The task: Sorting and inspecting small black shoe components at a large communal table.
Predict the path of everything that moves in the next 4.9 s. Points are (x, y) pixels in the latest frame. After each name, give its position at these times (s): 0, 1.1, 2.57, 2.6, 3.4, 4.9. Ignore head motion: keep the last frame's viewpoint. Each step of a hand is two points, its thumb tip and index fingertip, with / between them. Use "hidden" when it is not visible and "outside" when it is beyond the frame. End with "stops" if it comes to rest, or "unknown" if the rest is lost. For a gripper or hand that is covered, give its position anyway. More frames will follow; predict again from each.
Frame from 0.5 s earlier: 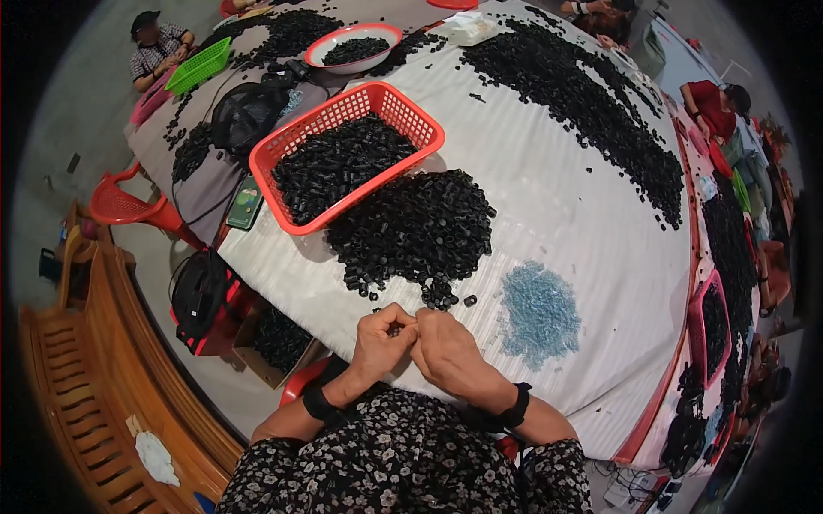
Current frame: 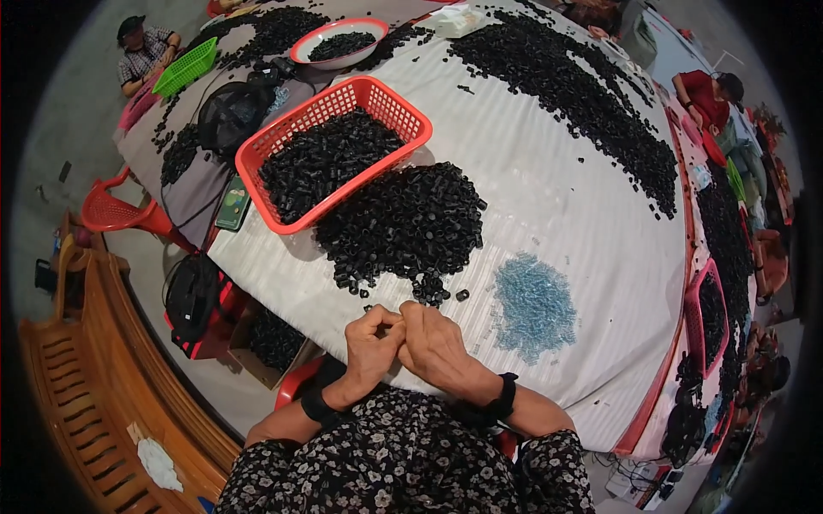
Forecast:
small black plastic cap: (382, 330) (388, 298) hidden hidden hidden hidden
small black plastic cap: (463, 294) (463, 294) hidden hidden hidden (439, 315)
tiny translucent blue insert: hidden hidden hidden hidden (495, 303) (449, 315)
left hand: (405, 322)/(399, 326) (386, 304)/(393, 291) (457, 301)/(460, 296) (457, 300)/(460, 295) (460, 293)/(465, 285) (447, 324)/(447, 310)
right hand: (407, 335)/(410, 321) (481, 314)/(487, 300) (498, 309)/(495, 304) (500, 309)/(497, 305) (495, 307)/(499, 306) (456, 316)/(452, 310)

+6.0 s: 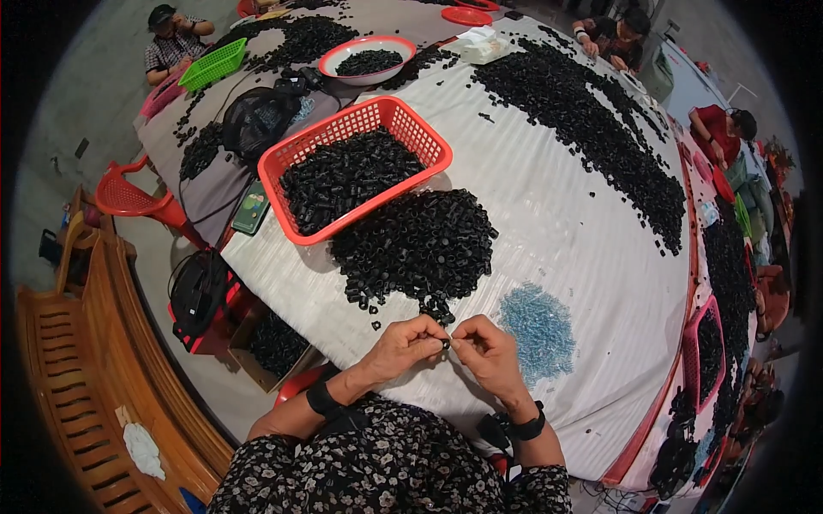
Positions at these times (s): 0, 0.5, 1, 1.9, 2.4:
small black plastic cap: (445, 344) (433, 368) (418, 373) (408, 353) (422, 346)
tiny translucent blue insert: (451, 339) hidden hidden hidden (436, 345)
left hand: (441, 343)/(445, 340) (430, 361)/(434, 363) (413, 368)/(421, 368) (401, 350)/(409, 349) (416, 345)/(423, 344)
right hand: (457, 342)/(458, 337) (439, 371)/(445, 367) (440, 369)/(444, 363) (444, 340)/(442, 330) (444, 346)/(441, 338)

